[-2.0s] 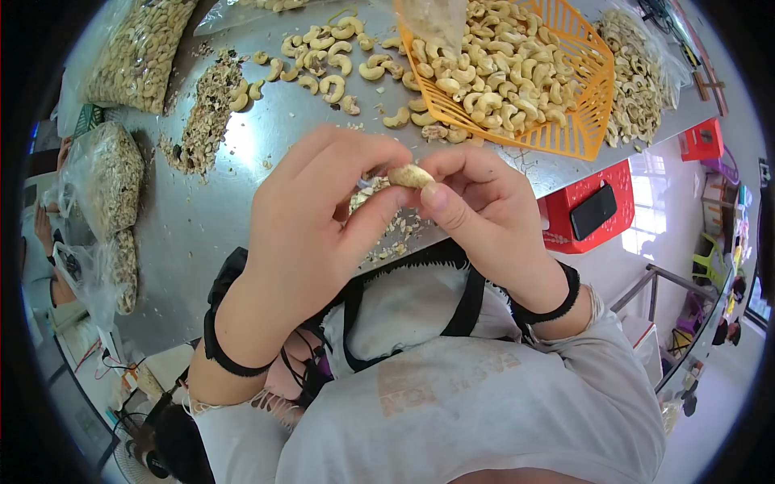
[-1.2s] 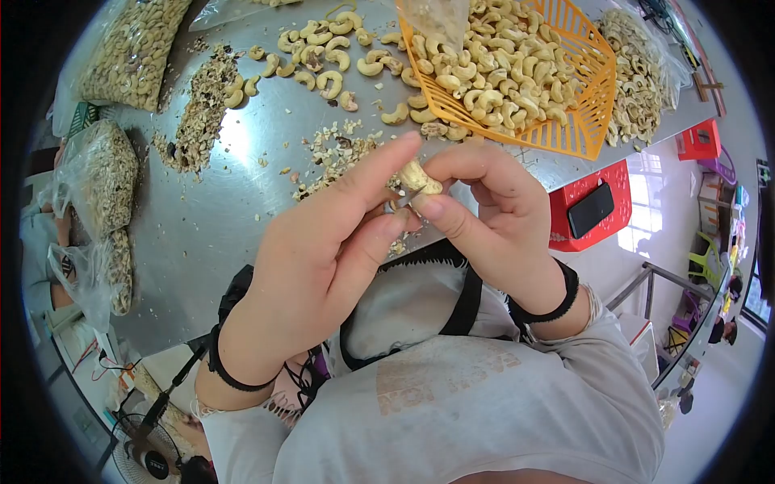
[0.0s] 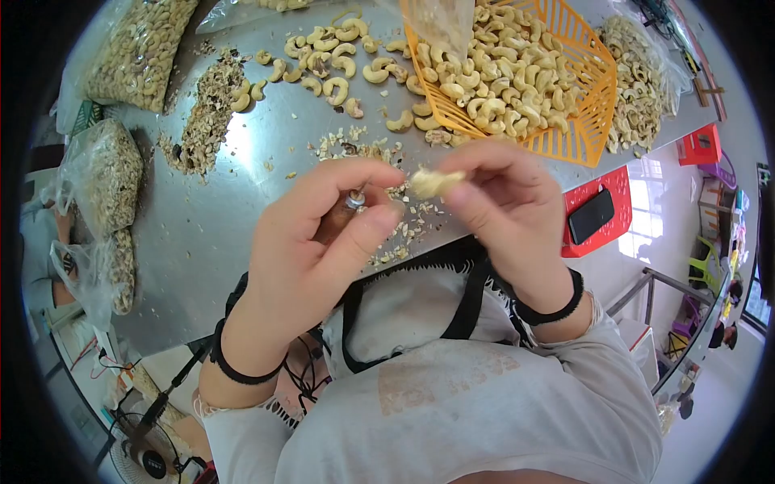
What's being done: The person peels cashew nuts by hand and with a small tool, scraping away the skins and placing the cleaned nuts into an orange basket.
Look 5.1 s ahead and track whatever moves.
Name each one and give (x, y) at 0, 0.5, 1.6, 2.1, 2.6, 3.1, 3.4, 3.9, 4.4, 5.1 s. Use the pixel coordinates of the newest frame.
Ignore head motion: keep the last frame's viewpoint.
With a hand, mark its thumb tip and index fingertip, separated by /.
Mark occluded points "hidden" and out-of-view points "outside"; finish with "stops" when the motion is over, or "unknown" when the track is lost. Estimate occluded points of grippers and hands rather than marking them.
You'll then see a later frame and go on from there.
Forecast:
small wooden-handled peeling knife: (354, 201) (375, 119) (360, 176) (401, 174) (408, 220) (397, 211) (390, 206) hidden hidden (377, 217)
cashew nut: (401, 122) (402, 121) (417, 187) (441, 177) (440, 186) (427, 190) (424, 185) (417, 192) (419, 199) (408, 201)
left hand: (380, 218)/(382, 185) (387, 135)/(378, 110) (394, 202)/(394, 179) (387, 190)/(396, 142) (406, 243)/(411, 160) (386, 212)/(410, 152) (393, 221)/(407, 152) (385, 223)/(398, 150) (387, 228)/(423, 165) (370, 227)/(388, 167)
right hand: (449, 194)/(452, 164) (547, 129)/(561, 104) (432, 201)/(429, 178) (452, 201)/(449, 179) (445, 217)/(445, 195) (428, 227)/(429, 198) (427, 219)/(428, 194) (419, 226)/(423, 202) (419, 221)/(424, 201) (420, 232)/(417, 209)

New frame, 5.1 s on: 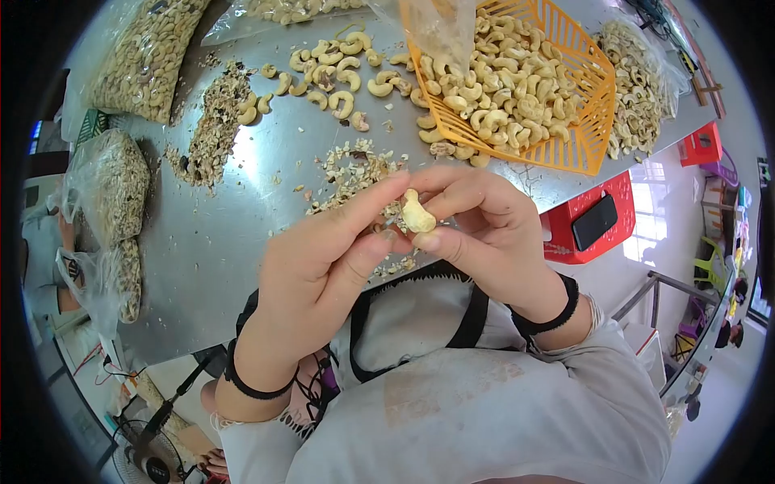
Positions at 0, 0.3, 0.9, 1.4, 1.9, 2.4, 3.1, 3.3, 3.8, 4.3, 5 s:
cashew nut: (417, 214) (415, 209) (417, 208) (411, 213) (412, 211) (405, 216) (415, 212) (411, 222) (438, 203) hidden hidden
left hand: (380, 240)/(396, 181) (384, 240)/(398, 178) (391, 240)/(397, 175) (390, 235)/(398, 178) (375, 228)/(396, 178) (366, 216)/(395, 186) (376, 235)/(374, 167) (389, 246)/(392, 176) (357, 204)/(381, 163) (361, 169)/(376, 141) (421, 155)/(413, 136)
right hand: (428, 244)/(424, 222) (423, 237)/(422, 213) (423, 228)/(422, 206) (424, 236)/(420, 214) (431, 232)/(419, 213) (421, 233)/(416, 201) (426, 218)/(409, 182) (429, 225)/(412, 197) (451, 204)/(439, 180) (578, 101)/(593, 86) (570, 138)/(575, 120)

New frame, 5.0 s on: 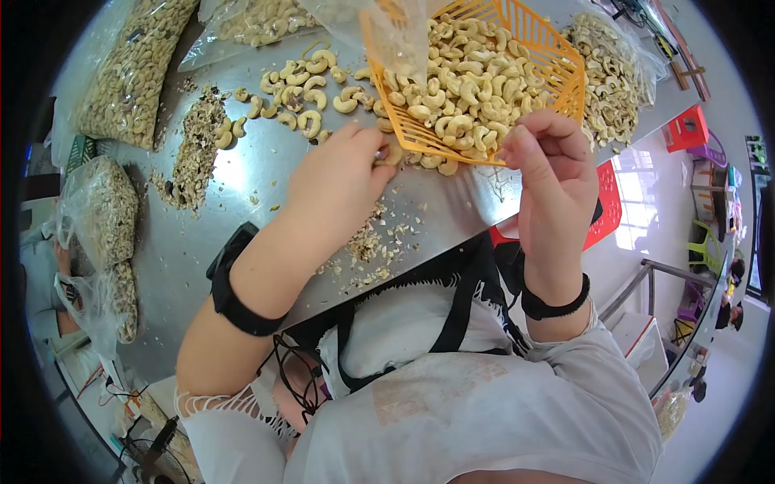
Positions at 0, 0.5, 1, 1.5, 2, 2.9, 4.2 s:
small wooden-handled peeling knife: hidden (340, 221) (355, 226) (372, 244) (337, 227) (303, 206) (341, 242)
cashew nut: (392, 154) (379, 211) (384, 222) (387, 228) (372, 237) hidden hidden
cashew nut with brown skin patches: (412, 157) (412, 157) (412, 157) (412, 157) (412, 157) (412, 157) (373, 226)
left hand: (384, 168)/(376, 150) (374, 237)/(357, 215) (346, 239)/(354, 186) (367, 258)/(372, 203) (362, 234)/(366, 215) (333, 207)/(328, 190) (375, 240)/(374, 217)
right hand: (522, 139)/(529, 120) (395, 222)/(388, 196) (396, 228)/(390, 200) (397, 248)/(403, 212) (385, 252)/(390, 233) (534, 97)/(556, 75) (393, 236)/(390, 210)

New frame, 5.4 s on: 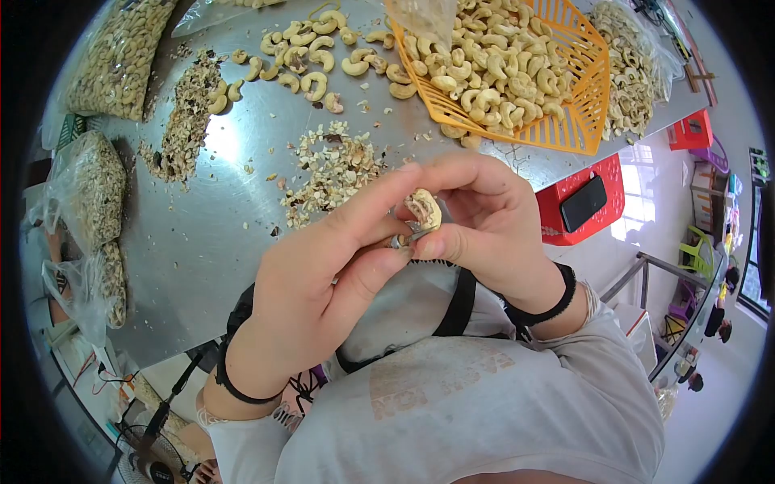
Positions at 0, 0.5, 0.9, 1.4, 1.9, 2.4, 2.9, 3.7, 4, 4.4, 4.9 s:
small wooden-handled peeling knife: (398, 241) (391, 226) (386, 215) (386, 200) (373, 202) (376, 202) (380, 202) (372, 205) hidden hidden hidden
cashew nut with brown skin patches: (425, 211) (414, 210) (410, 194) (404, 188) (401, 182) (395, 187) (402, 190) (397, 199) (395, 207) (435, 200) (479, 259)
left hand: (391, 258)/(404, 177) (376, 225)/(407, 177) (379, 234)/(385, 169) (375, 222)/(386, 165) (372, 220)/(383, 158) (372, 217)/(382, 152) (361, 212)/(390, 158) (367, 222)/(382, 165) (362, 216)/(388, 172) (343, 226)/(359, 182) (374, 237)/(381, 189)
right hand: (417, 248)/(413, 186) (394, 243)/(403, 189) (403, 228)/(399, 172) (406, 213)/(387, 164) (430, 186)/(381, 159) (426, 180)/(375, 169) (432, 180)/(387, 180) (433, 189)/(382, 193) (418, 206)/(386, 194) (405, 220)/(383, 210) (439, 256)/(407, 246)

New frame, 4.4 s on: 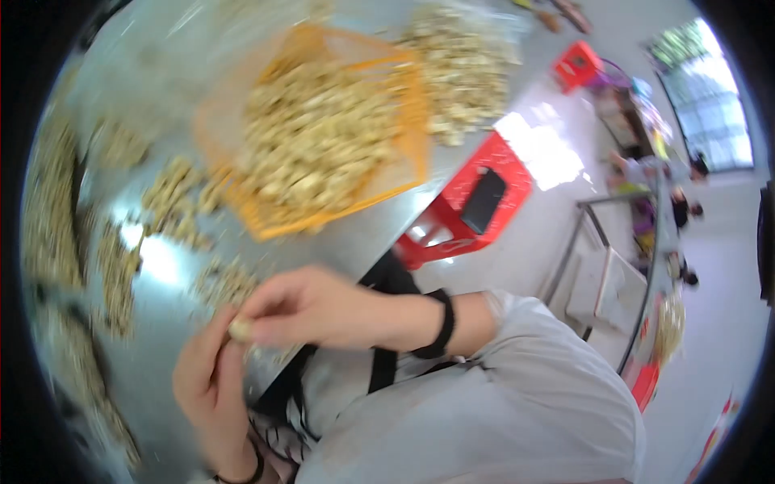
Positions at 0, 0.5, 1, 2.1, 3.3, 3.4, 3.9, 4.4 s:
small wooden-handled peeling knife: hidden hidden hidden hidden (237, 396) (236, 389) (235, 369) (229, 361)
cashew nut with brown skin patches: (241, 328) (261, 347) (260, 371) (256, 380) (256, 375) (253, 369) (236, 337) (233, 334)
left hand: (229, 348)/(224, 315) (242, 352)/(235, 317) (248, 382)/(248, 343) (227, 387)/(228, 370) (263, 393)/(245, 381) (257, 384)/(239, 372) (238, 378)/(222, 339) (234, 371)/(216, 331)
right hand: (254, 335)/(243, 330) (272, 357)/(262, 352) (274, 388)/(273, 376) (267, 390)/(243, 367) (265, 388)/(254, 371) (260, 381)/(254, 366) (247, 340)/(232, 324) (239, 341)/(225, 316)

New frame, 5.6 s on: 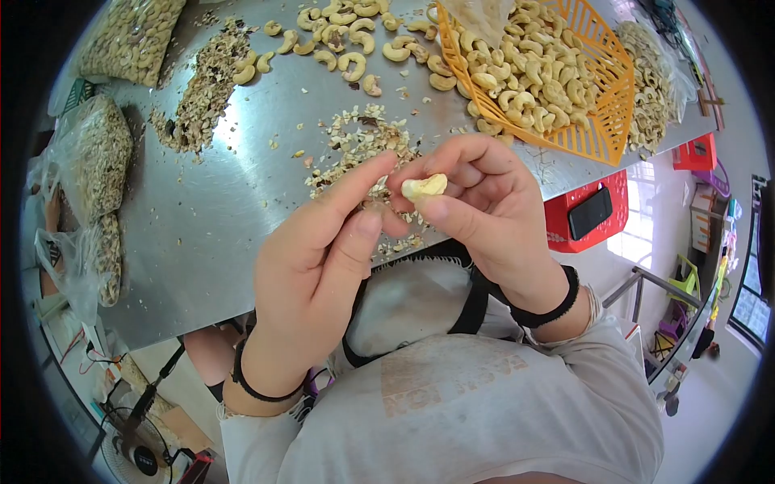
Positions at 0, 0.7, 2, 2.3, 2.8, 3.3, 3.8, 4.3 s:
orange plastic basket of cashews: (535, 70) (535, 70) (535, 70) (535, 70) (535, 70) (535, 70) (556, 56) (545, 63)
cashew nut with brown skin patches: (424, 188) (416, 206) (417, 224) (415, 220) (419, 213) hidden hidden hidden
cashew nut: (442, 82) (442, 82) (442, 82) (442, 82) (442, 82) (442, 82) (450, 82) (439, 101)
left hand: (368, 217)/(378, 161) (383, 237)/(399, 165) (388, 242)/(411, 190) (379, 238)/(406, 188) (386, 229)/(408, 192) (363, 175)/(375, 136) (443, 94)/(442, 60) (398, 100)/(384, 82)
right hand: (431, 203)/(431, 154) (426, 216)/(401, 191) (425, 230)/(419, 202) (429, 231)/(423, 204) (436, 226)/(441, 200) (602, 96)/(602, 80) (563, 119)/(570, 112) (533, 138)/(541, 127)

